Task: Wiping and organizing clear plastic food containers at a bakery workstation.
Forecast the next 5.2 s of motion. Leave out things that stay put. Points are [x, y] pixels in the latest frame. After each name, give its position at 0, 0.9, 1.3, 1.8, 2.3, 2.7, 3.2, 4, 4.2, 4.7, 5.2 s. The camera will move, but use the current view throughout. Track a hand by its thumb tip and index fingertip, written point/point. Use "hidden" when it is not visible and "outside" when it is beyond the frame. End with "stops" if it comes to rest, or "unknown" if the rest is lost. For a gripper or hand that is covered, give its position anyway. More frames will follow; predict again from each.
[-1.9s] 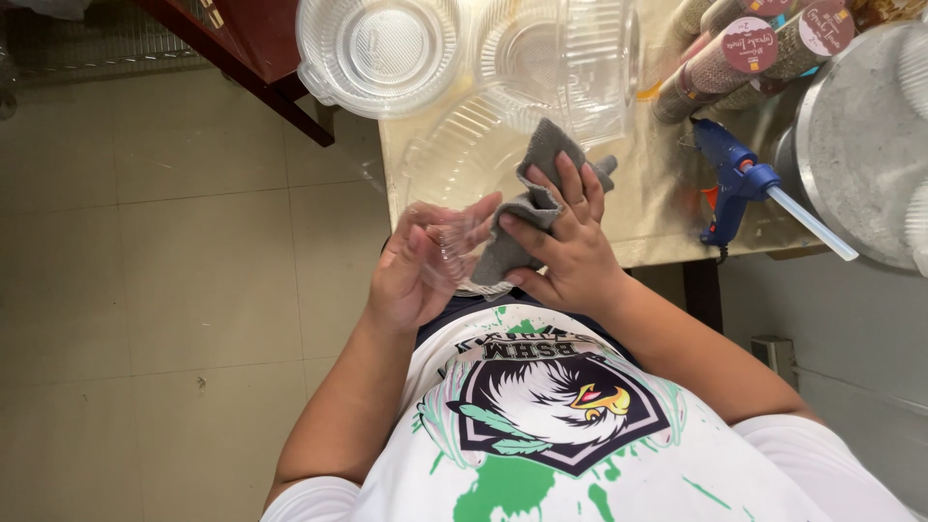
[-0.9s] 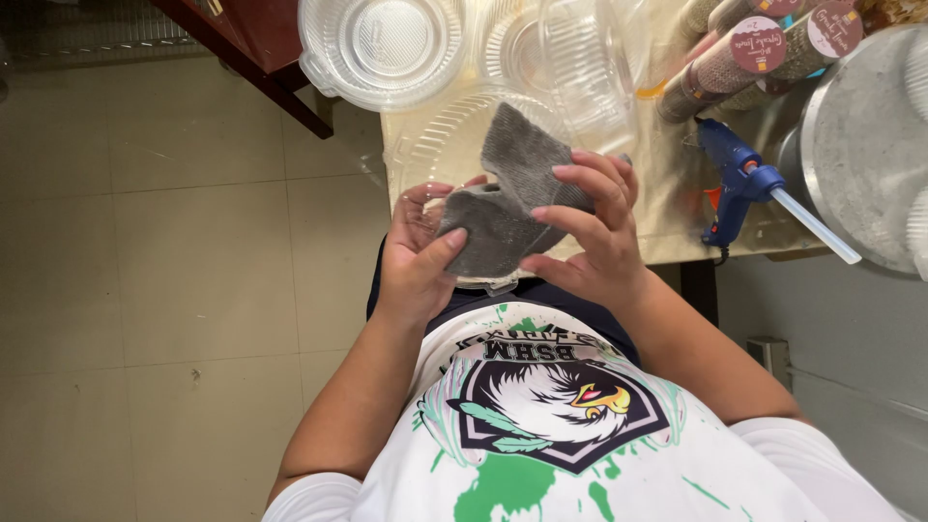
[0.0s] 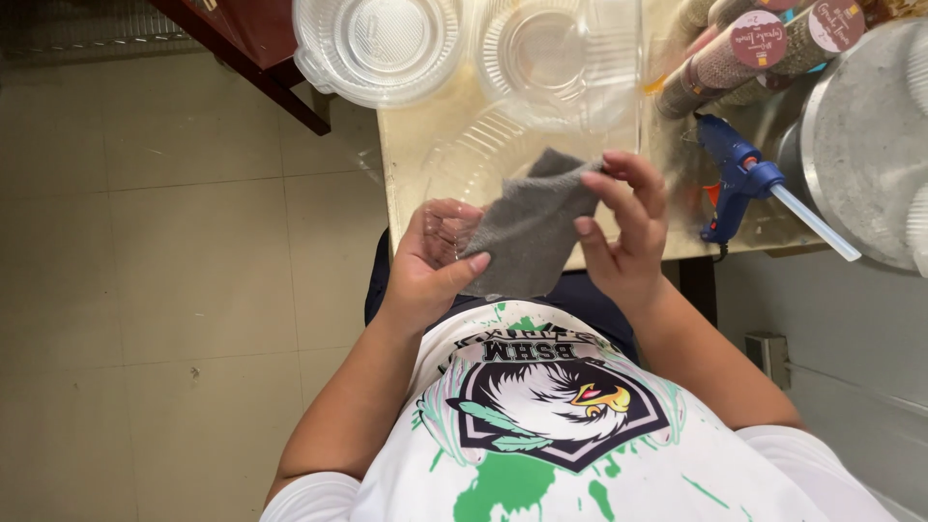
gray cleaning cloth: [528, 226] [540, 258] [542, 278] [560, 262] [553, 261] [560, 249] [554, 244] [528, 231] [524, 229] [521, 243] [511, 243]
clear plastic clamshell container: [536, 138] [540, 155] [551, 163] [560, 178] [560, 183] [564, 192] [576, 194] [573, 180] [582, 178] [596, 185] [581, 148]
left hand: [481, 262]/[466, 214] [476, 252]/[463, 200] [478, 261]/[472, 210] [477, 270]/[477, 224] [474, 276]/[474, 232] [477, 283]/[480, 231] [471, 282]/[482, 230] [490, 292]/[497, 236] [476, 296]/[498, 241] [466, 281]/[505, 230] [440, 234]/[500, 212]
right hand: [576, 213]/[590, 181] [602, 216]/[588, 225] [583, 302]/[561, 264] [633, 272]/[631, 226] [641, 257]/[633, 223] [662, 191]/[671, 189] [611, 187]/[665, 150] [528, 233]/[547, 167] [522, 236]/[537, 173] [489, 262]/[507, 212] [478, 284]/[476, 243]

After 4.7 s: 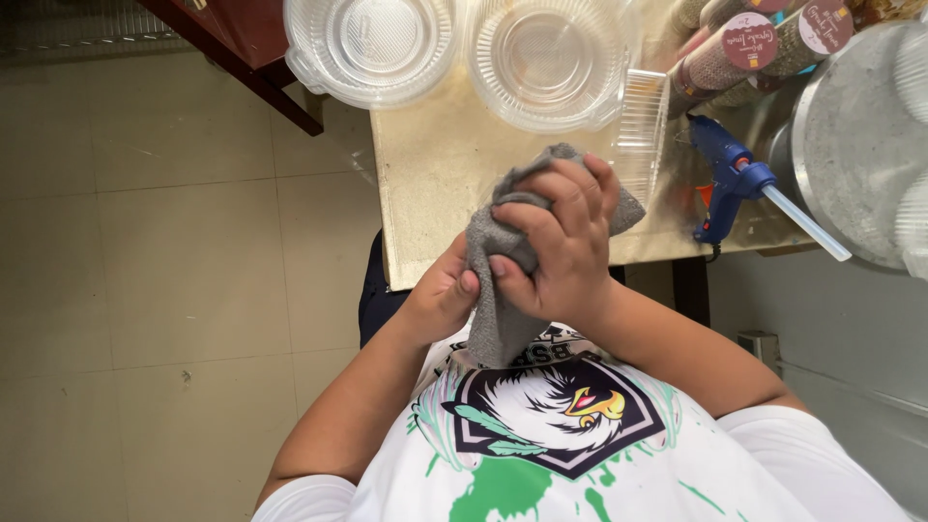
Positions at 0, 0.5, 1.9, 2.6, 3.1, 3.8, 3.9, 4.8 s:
gray cleaning cloth: [519, 239] [509, 239] [500, 224] [578, 200] [592, 199] [572, 191] [574, 187] [588, 232]
clear plastic clamshell container: [594, 181] [579, 144] [566, 128] [530, 134] [588, 126] [638, 117] [645, 117] [591, 129]
left hand: [464, 277]/[503, 227] [437, 230]/[498, 208] [457, 233]/[495, 213] [516, 284]/[523, 256] [559, 319]/[579, 294] [559, 289]/[581, 278] [556, 293]/[581, 282] [534, 281]/[550, 262]
right hand: [488, 258]/[505, 208] [476, 280]/[474, 239] [470, 249]/[460, 217] [547, 149]/[545, 110] [585, 204]/[588, 169] [604, 263]/[624, 238] [596, 273]/[618, 250] [525, 211]/[563, 203]

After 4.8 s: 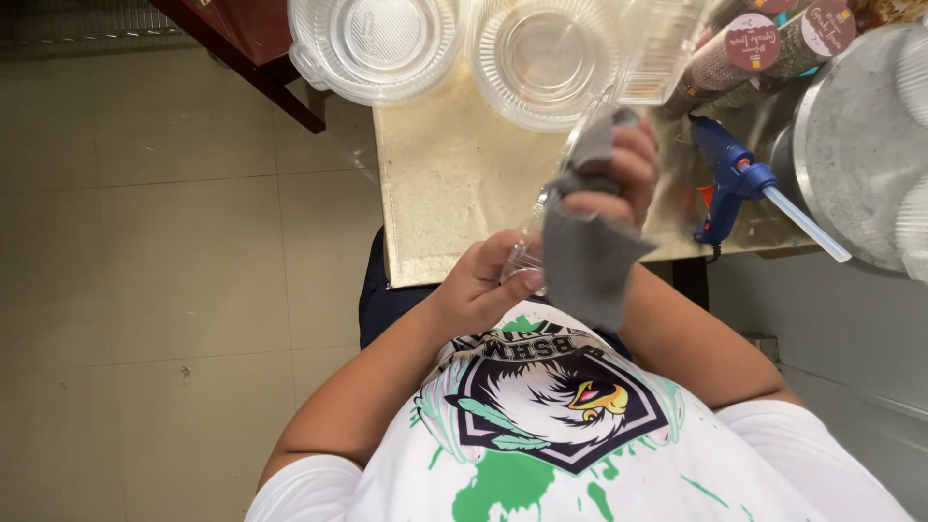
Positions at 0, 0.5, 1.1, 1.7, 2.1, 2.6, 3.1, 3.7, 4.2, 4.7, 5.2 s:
gray cleaning cloth: [592, 232] [613, 196] [599, 213] [601, 198] [651, 161] [523, 213] [594, 209] [635, 181] [598, 218] [596, 236] [625, 181]
clear plastic clamshell container: [594, 130] [613, 132] [620, 134] [465, 147] [560, 153] [528, 147] [542, 180] [577, 202] [526, 151] [497, 134] [571, 202]
left hand: [537, 281]/[553, 262] [570, 328]/[595, 299] [535, 361]/[550, 263] [353, 155]/[398, 163] [486, 218]/[500, 197] [528, 263]/[548, 239] [549, 271]/[595, 216] [551, 300]/[635, 304] [538, 249]/[603, 237] [528, 232]/[589, 211] [539, 297]/[616, 298]
right hand: [529, 211]/[567, 203] [590, 188]/[607, 153] [600, 167]/[558, 134] [592, 111]/[564, 122] [633, 128]/[620, 107] [514, 215]/[515, 166] [558, 220]/[538, 191] [598, 177]/[590, 125] [576, 228]/[550, 179] [539, 259]/[543, 189] [620, 176]/[629, 120]

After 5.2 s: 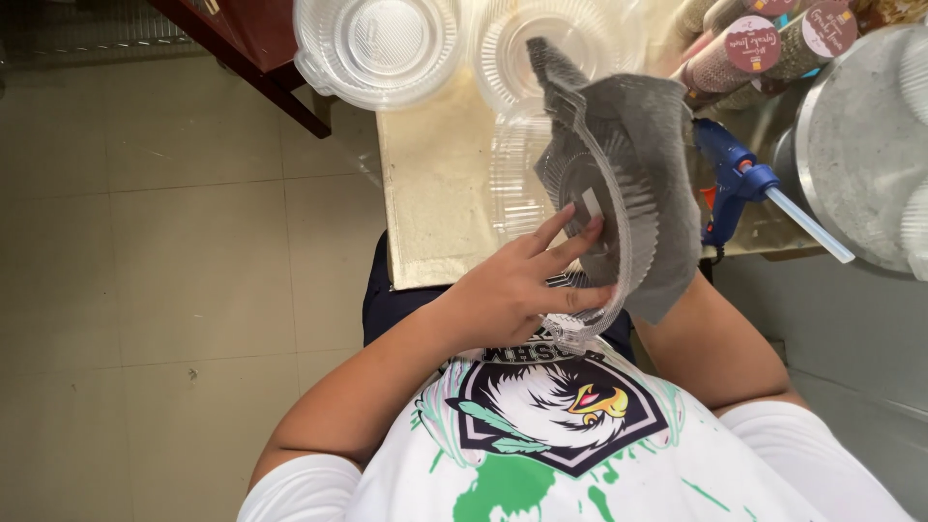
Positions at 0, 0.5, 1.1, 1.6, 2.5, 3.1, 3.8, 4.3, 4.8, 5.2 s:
gray cleaning cloth: [626, 181] [590, 192] [585, 209] [629, 211] [606, 199] [604, 215] [624, 180] [587, 242] [611, 203] [611, 203]
clear plastic clamshell container: [573, 203] [575, 206] [563, 181] [558, 169] [621, 214] [533, 147] [566, 166] [469, 199] [469, 195] [460, 191]
stack of clear plastic clamshell containers: [916, 157] [916, 157] [916, 157] [916, 157] [916, 157] [916, 157] [916, 157] [916, 157] [916, 157] outside
left hand: [541, 298]/[617, 298] [546, 285]/[622, 299] [547, 273]/[620, 274] [556, 282]/[624, 263] [567, 297]/[660, 312] [597, 305]/[594, 187] [583, 269]/[631, 245] [502, 266]/[549, 236] [491, 277]/[528, 244] [467, 265]/[503, 231]
right hand: [621, 177]/[630, 121] [606, 188]/[578, 150] [631, 206]/[595, 179] [572, 255]/[602, 191] [637, 196]/[607, 166] [526, 245]/[551, 173] [577, 171]/[552, 149] [594, 204]/[571, 172] [690, 202]/[718, 160] [883, 259]/outside

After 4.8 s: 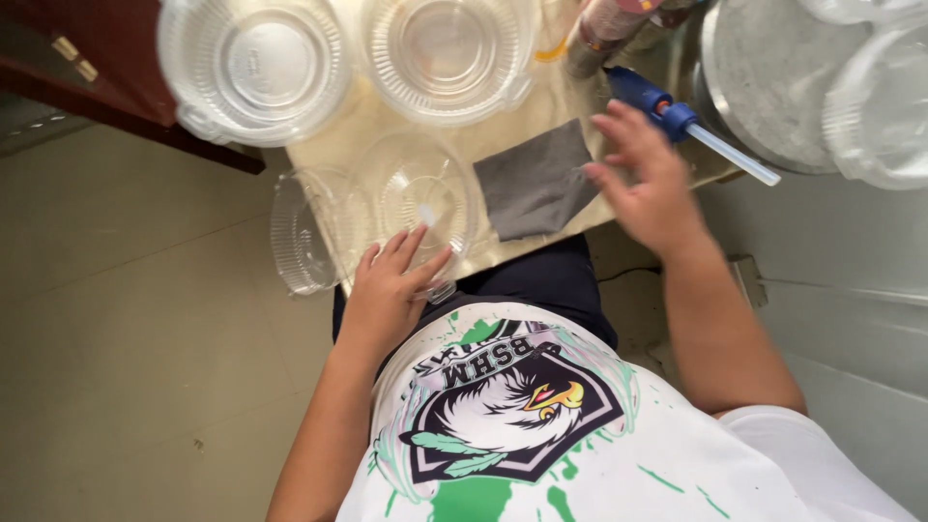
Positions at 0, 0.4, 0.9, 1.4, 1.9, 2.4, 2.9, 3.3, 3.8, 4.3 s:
clear plastic clamshell container: [377, 218] [364, 217] [157, 224] [279, 221] [394, 204] [381, 203] [412, 212] [413, 210] [420, 204] [419, 202]
stack of clear plastic clamshell containers: [877, 58] [902, 58] [849, 45] [429, 206] stops
left hand: [425, 292]/[451, 250] [396, 287]/[420, 246] [296, 274]/[273, 247] [405, 285]/[435, 256] [412, 333]/[418, 293] [193, 276]/[247, 207] [330, 257]/[272, 221] [422, 218]/[377, 157] [425, 221]/[384, 165] [428, 223]/[385, 163]
right hand: [601, 163]/[615, 115] [825, 159]/[868, 137] [852, 148]/[843, 140] [533, 256]/[516, 247] [518, 259]/[524, 192] [549, 225]/[548, 196] [560, 224]/[532, 224] [455, 230]/[450, 163] [442, 216]/[449, 152] [430, 220]/[425, 171]

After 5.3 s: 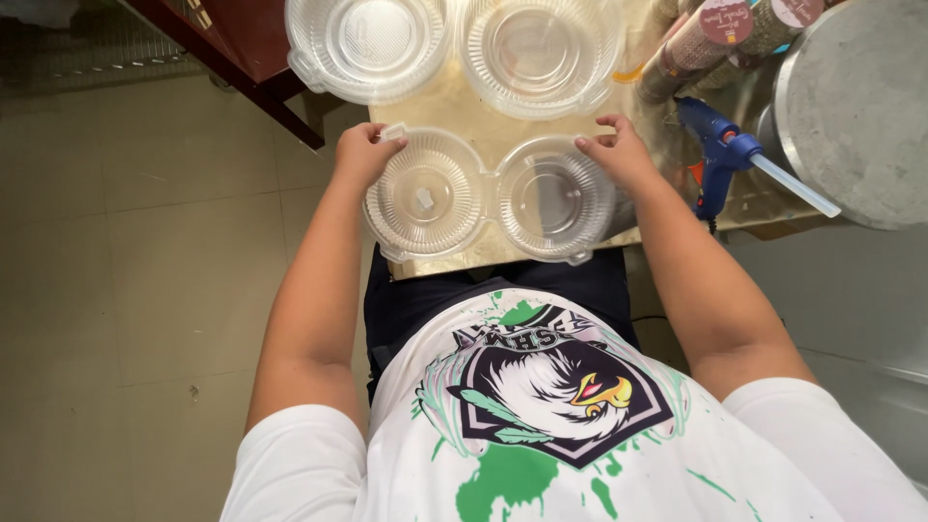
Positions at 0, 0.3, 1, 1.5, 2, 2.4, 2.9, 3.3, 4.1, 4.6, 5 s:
clear plastic clamshell container: [490, 196] [499, 246] [486, 282] [494, 290] [480, 269] [495, 163] [556, 154] [547, 153] [473, 186] [470, 195] [467, 190]
stack of clear plastic clamshell containers: [490, 199] [499, 249] [488, 282] [500, 289] [486, 266] [501, 159] [563, 149] [552, 150] [476, 187] [473, 196] [469, 191]
left hand: [404, 143]/[387, 131] [395, 210]/[389, 198] [373, 287]/[360, 282] [390, 308]/[373, 291] [375, 287]/[358, 286] [319, 231]/[318, 233] [344, 235]/[341, 234] [391, 254]/[385, 250] [427, 281]/[414, 284] [428, 287]/[413, 291] [421, 233]/[425, 225]
right hand: [578, 144]/[600, 121] [607, 202]/[606, 181] [614, 268]/[631, 261] [634, 288]/[640, 263] [646, 261]/[675, 210] [560, 276]/[556, 255] [527, 280]/[519, 271] [540, 278]/[539, 276] [531, 281]/[527, 276] [526, 282]/[528, 280] [523, 281]/[526, 273]

